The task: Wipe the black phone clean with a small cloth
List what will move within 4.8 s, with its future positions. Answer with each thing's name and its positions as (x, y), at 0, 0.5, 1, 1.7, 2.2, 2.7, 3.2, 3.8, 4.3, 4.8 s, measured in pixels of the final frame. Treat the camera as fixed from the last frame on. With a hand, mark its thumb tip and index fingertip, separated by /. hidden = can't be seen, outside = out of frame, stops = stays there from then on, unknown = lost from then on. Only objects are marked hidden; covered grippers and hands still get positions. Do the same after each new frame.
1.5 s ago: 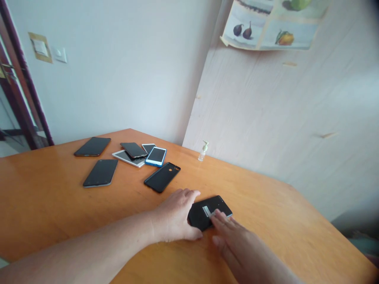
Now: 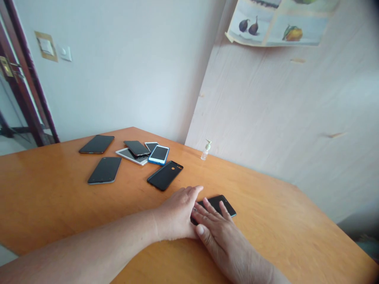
small white cloth: (195, 209) (208, 202) (225, 205) (202, 221) (207, 207) (196, 205) (202, 206) (224, 203) (233, 200) (229, 198)
left hand: (202, 232)/(205, 190) (203, 236)/(204, 190) (204, 238)/(204, 191) (203, 233)/(205, 199) (201, 232)/(205, 198) (198, 228)/(204, 187) (197, 229)/(202, 188) (198, 229)/(206, 203) (203, 219)/(205, 211) (210, 204)/(206, 212)
right hand: (200, 229)/(191, 208) (213, 216)/(207, 203) (226, 222)/(220, 208) (212, 241)/(201, 221) (214, 221)/(204, 206) (200, 221)/(188, 205) (207, 226)/(198, 204) (231, 223)/(217, 207) (241, 204)/(233, 202) (234, 200)/(228, 201)

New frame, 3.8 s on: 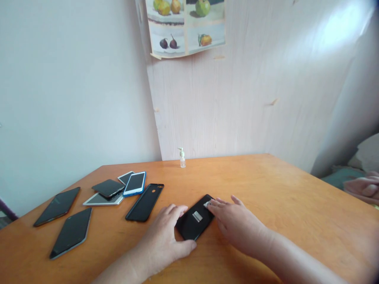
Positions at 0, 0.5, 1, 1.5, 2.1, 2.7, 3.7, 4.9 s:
black smartphone: (196, 218) (198, 213) (196, 213) (197, 210) (196, 211) (201, 206) (204, 206) (197, 208)
small white cloth: (208, 204) (215, 198) (207, 199) (211, 193) (209, 193) (192, 211) (190, 216) (218, 196)
left hand: (190, 245)/(191, 213) (189, 232)/(190, 223) (187, 215)/(190, 224) (185, 217)/(190, 214) (186, 217)/(188, 221) (187, 219)/(189, 223) (188, 220)/(190, 226) (185, 211)/(184, 220)
right hand: (219, 221)/(204, 211) (222, 197)/(216, 199) (211, 199)/(207, 202) (214, 190)/(215, 198) (211, 195)/(206, 197) (198, 209)/(191, 211) (198, 213)/(191, 216) (220, 197)/(219, 203)

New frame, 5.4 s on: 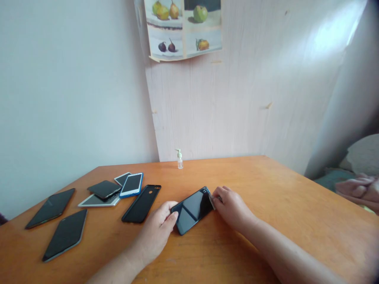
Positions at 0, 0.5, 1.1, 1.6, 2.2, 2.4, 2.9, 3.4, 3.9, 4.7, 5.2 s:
black smartphone: (192, 210) (189, 212) (189, 216) (188, 217) (188, 217) (187, 219) (187, 221) (188, 221) (190, 218) stops
small white cloth: (212, 200) (205, 204) (194, 210) (192, 213) (188, 216) (188, 213) (194, 202) (198, 197) (173, 236) (183, 224) (188, 216)
left hand: (180, 212)/(183, 208) (185, 236)/(180, 215) (189, 246)/(179, 224) (187, 246)/(179, 218) (185, 243)/(180, 215) (186, 245)/(180, 216) (186, 246)/(181, 211) (188, 247)/(181, 209) (188, 245)/(177, 200) (185, 244)/(180, 206) (187, 244)/(182, 209)
right hand: (218, 199)/(215, 201) (207, 207)/(201, 205) (196, 226)/(192, 216) (195, 228)/(192, 214) (193, 233)/(187, 223) (194, 227)/(188, 219) (198, 214)/(194, 205) (201, 209)/(198, 198) (186, 247)/(176, 239) (192, 246)/(182, 233) (198, 236)/(189, 221)

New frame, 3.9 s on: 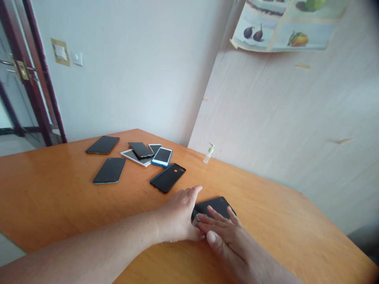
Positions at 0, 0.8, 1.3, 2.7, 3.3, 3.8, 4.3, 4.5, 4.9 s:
small white cloth: (197, 220) (204, 213) (208, 209) (211, 198) (223, 197) (224, 208) (213, 213) (215, 213) (234, 202)
left hand: (203, 235)/(203, 189) (199, 232)/(203, 196) (201, 233)/(204, 199) (201, 234)/(204, 192) (201, 237)/(204, 193) (208, 243)/(206, 202) (210, 203)/(206, 212) (215, 205)/(212, 216) (211, 249)/(213, 206)
right hand: (210, 237)/(196, 224) (209, 239)/(199, 221) (214, 232)/(206, 214) (214, 213)/(209, 201) (222, 211)/(219, 199) (233, 206)/(227, 206) (225, 208)/(221, 207) (215, 221)/(212, 216) (236, 201)/(235, 205)

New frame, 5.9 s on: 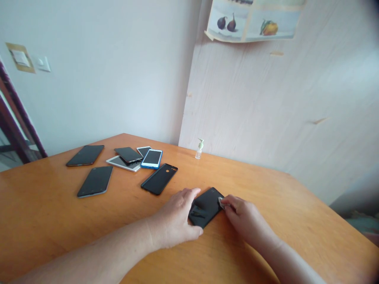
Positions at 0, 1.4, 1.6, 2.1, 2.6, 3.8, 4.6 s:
black smartphone: (206, 207) (206, 206) (210, 203) (207, 204) (204, 206) (212, 202) (206, 205)
small white cloth: (222, 202) (217, 195) (196, 203) (196, 194) (205, 190) (191, 201) (213, 197)
left hand: (198, 230)/(202, 193) (195, 224)/(197, 188) (195, 223)/(194, 185) (194, 220)/(192, 179) (192, 220)/(191, 180) (190, 219)/(194, 183) (195, 225)/(196, 186)
right hand: (225, 207)/(219, 209) (217, 209)/(213, 198) (200, 224)/(190, 206) (198, 211)/(193, 196) (205, 205)/(200, 193) (197, 218)/(189, 199) (212, 217)/(208, 200)

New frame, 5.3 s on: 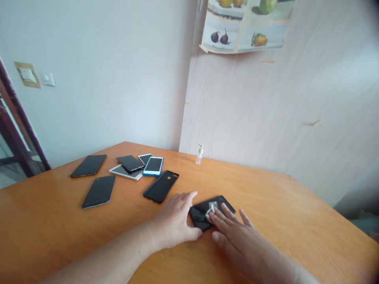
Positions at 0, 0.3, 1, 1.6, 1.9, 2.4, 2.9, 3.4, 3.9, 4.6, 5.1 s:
small white cloth: (211, 210) (208, 210) (210, 199) (228, 203) (230, 204) (234, 210) (206, 204) (192, 208) (198, 213) (223, 204) (228, 202)
left hand: (198, 232)/(199, 195) (198, 232)/(198, 195) (200, 235)/(197, 194) (199, 233)/(198, 199) (200, 233)/(199, 210) (200, 233)/(199, 210) (200, 232)/(198, 214) (202, 232)/(197, 192) (200, 232)/(198, 194) (198, 232)/(199, 204) (196, 229)/(199, 207)
right hand: (214, 234)/(208, 214) (211, 234)/(205, 214) (210, 215)/(207, 203) (230, 216)/(225, 203) (233, 215)/(227, 207) (240, 224)/(231, 213) (210, 221)/(203, 208) (197, 230)/(191, 210) (204, 242)/(198, 217) (222, 224)/(219, 206) (222, 222)/(223, 205)

